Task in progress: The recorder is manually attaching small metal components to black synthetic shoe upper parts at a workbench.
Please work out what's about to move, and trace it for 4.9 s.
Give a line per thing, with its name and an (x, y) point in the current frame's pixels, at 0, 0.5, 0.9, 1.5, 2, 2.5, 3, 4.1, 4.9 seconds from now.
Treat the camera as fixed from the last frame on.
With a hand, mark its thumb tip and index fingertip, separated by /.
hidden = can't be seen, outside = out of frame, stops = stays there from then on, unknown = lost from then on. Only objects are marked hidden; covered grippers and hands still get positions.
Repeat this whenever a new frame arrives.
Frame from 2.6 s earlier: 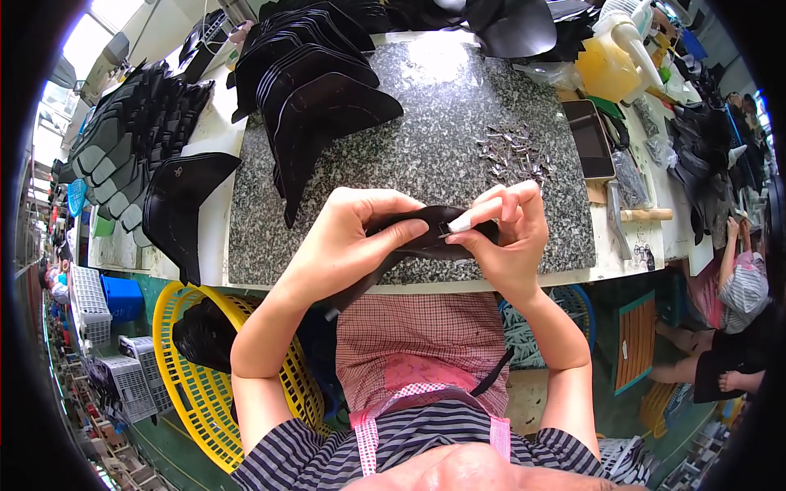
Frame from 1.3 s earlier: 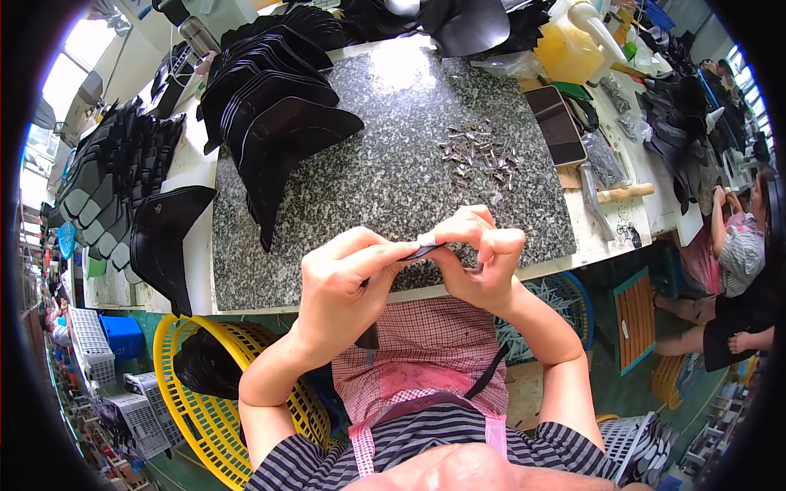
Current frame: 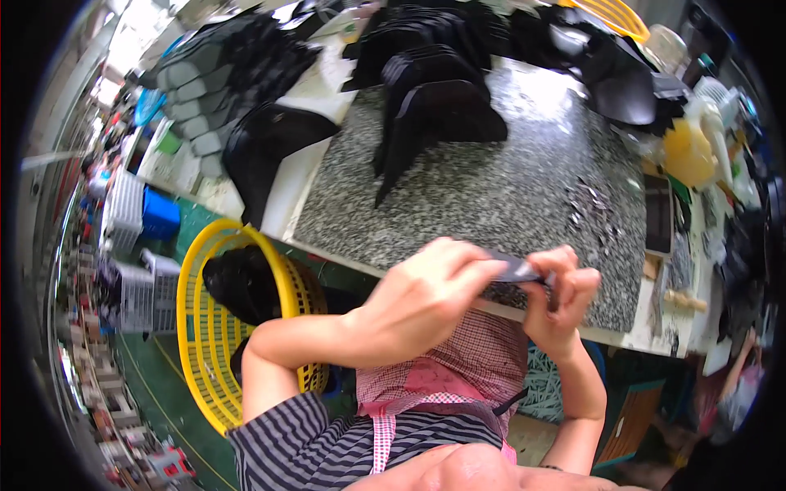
black shoe upper piece: (501, 269) (258, 164) (262, 148) stops
black shoe upper piece: (432, 113) (432, 113) (432, 113) (432, 113) (432, 113) (432, 113) (432, 113) (466, 261) (462, 318)
small metal clip: hidden hidden (576, 173) (573, 175) (534, 202) (533, 215) (542, 204) (505, 237) hidden
left hand: (476, 285)/(502, 264) (231, 148)/(228, 139) (303, 148)/(306, 116) (543, 194)/(548, 172) (543, 193)/(542, 198) (545, 201)/(548, 210) (539, 189)/(538, 178) (500, 246)/(515, 224) (498, 293)/(504, 280)
right hand: (520, 275)/(558, 287) (591, 187)/(592, 179) (579, 177)/(581, 166) (573, 181)/(583, 162) (546, 198)/(569, 182) (547, 210)/(577, 205) (549, 203)/(575, 204) (523, 234)/(570, 234) (509, 290)/(565, 286)

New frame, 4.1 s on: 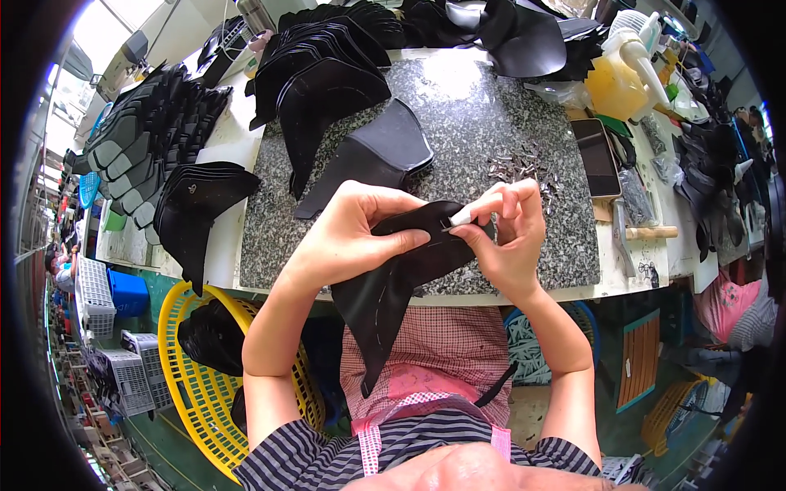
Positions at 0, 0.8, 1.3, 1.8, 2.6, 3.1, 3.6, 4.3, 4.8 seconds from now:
black shoe upper piece: (399, 264) (409, 320) (426, 331) (390, 320) (407, 346) (195, 208) stops
small metal clip: (445, 226) hidden hidden hidden hidden hidden (192, 190) stops
small metal clip: hidden hidden hidden hidden hidden hidden hidden (480, 168) (466, 216)
left hand: (427, 241)/(438, 215) (440, 288)/(442, 273) (424, 340)/(444, 329) (434, 359)/(442, 346) (382, 354)/(394, 339) (179, 201)/(187, 182) (410, 185)/(397, 152) (459, 174)/(457, 165) (462, 207)/(463, 212)
right hand: (452, 222)/(501, 209) (453, 280)/(506, 263) (454, 331)/(494, 335) (448, 337)/(460, 322) (435, 334)/(446, 303) (423, 338)/(411, 331) (490, 225)/(486, 220) (491, 170)/(493, 164) (470, 216)/(483, 210)

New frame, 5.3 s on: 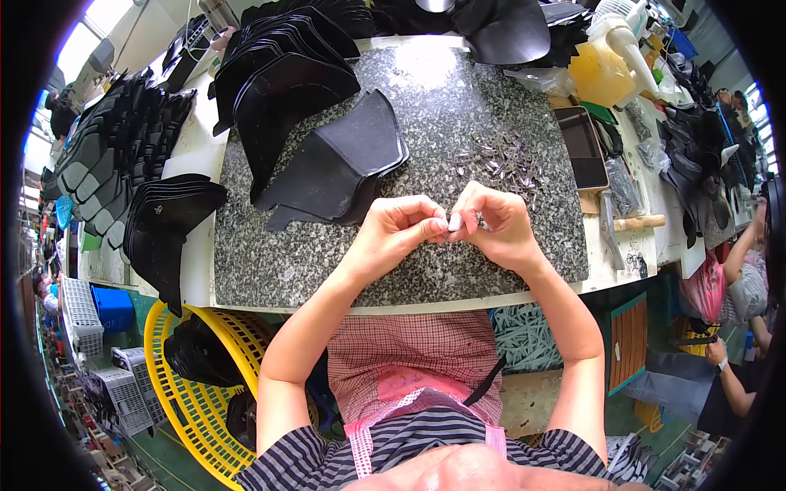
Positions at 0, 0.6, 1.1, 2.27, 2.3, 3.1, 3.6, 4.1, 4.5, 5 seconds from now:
black shoe upper piece: (336, 160) (336, 160) (336, 160) (350, 141) (350, 140) (440, 288) (456, 291) (473, 296) (455, 297) (434, 287)
small metal clip: (448, 228) (447, 233) (448, 239) (455, 187) (456, 185) (455, 280) (463, 273) hidden hidden hidden
left hand: (442, 222)/(446, 225) (439, 223)/(442, 225) (450, 230)/(458, 238) (362, 170)/(370, 146) (363, 165)/(372, 145) (420, 254)/(426, 243) (445, 268)/(448, 262) (447, 298)/(465, 282) (444, 324)/(471, 309) (450, 344)/(473, 318)
right hand: (457, 228)/(468, 228) (451, 230)/(469, 226) (455, 239)/(470, 242) (471, 183)/(483, 174) (473, 180)/(482, 172) (467, 276)/(507, 261) (469, 271)/(514, 262) (484, 257)/(531, 258) (489, 297)/(537, 317) (486, 298)/(518, 313)

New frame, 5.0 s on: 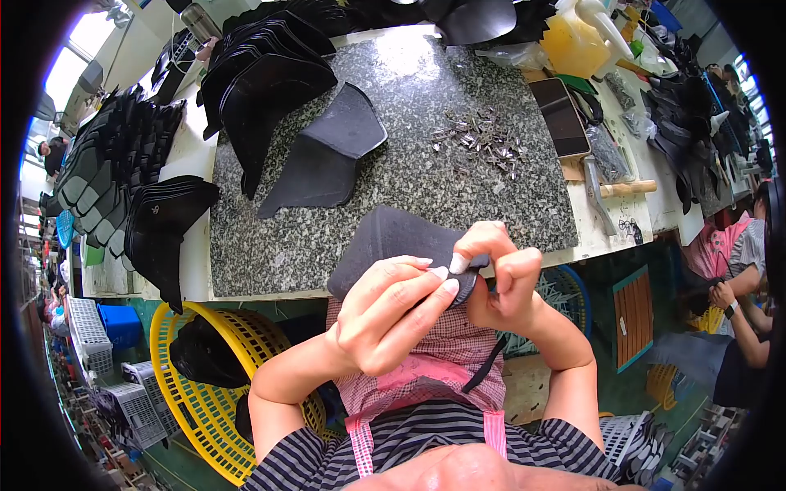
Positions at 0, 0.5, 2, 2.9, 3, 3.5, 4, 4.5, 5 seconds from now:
black shoe upper piece: (399, 243) (356, 266) hidden hidden hidden hidden hidden hidden hidden
black shoe upper piece: (328, 150) (328, 150) (328, 150) (328, 150) (328, 150) (328, 150) (333, 141) (374, 202) (365, 210)
stack of black shoe uppers: (162, 212) (162, 212) (283, 429) hidden hidden hidden hidden hidden hidden
small metal clip: hidden hidden hidden hidden hidden hidden hidden (500, 180) (498, 203)
left hand: (431, 311)/(448, 279) (415, 313)/(432, 289) (292, 428)/(279, 420) (315, 241)/(325, 220) (334, 238)/(347, 221) (322, 186)/(322, 133) (343, 171)/(339, 143) (334, 192)/(331, 184) (427, 291)/(440, 271)
right hand: (465, 263)/(496, 274) (454, 269)/(490, 266) (429, 208)/(435, 206) (557, 135)/(587, 110) (558, 129)/(586, 109) (561, 118)/(573, 105) (563, 123)/(571, 104) (510, 179)/(509, 165) (500, 205)/(500, 196)

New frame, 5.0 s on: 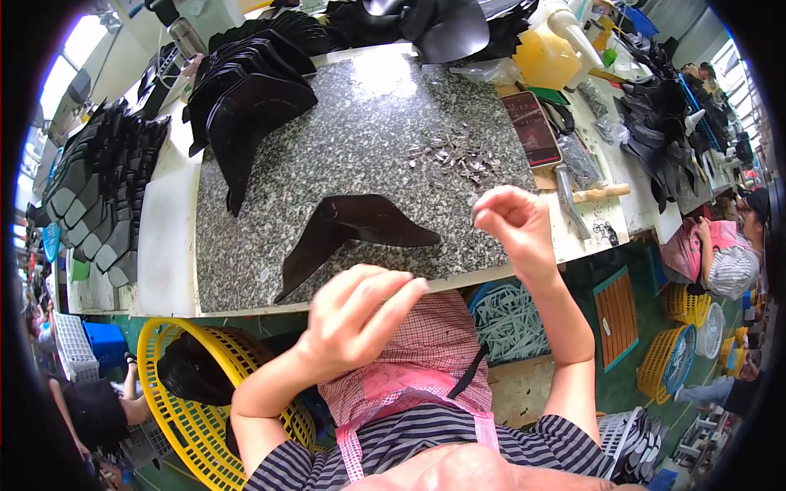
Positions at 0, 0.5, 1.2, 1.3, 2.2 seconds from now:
small metal clip: (474, 214) (416, 317) (405, 322) (408, 329) (422, 289)
left hand: (408, 299)/(420, 278) (408, 314)/(407, 300) (396, 319)/(383, 311) (400, 323)/(386, 316) (388, 281)/(381, 254)
right hand: (476, 216)/(475, 207) (407, 328)/(416, 316) (410, 321)/(422, 304) (416, 332)/(429, 317) (416, 291)/(455, 293)

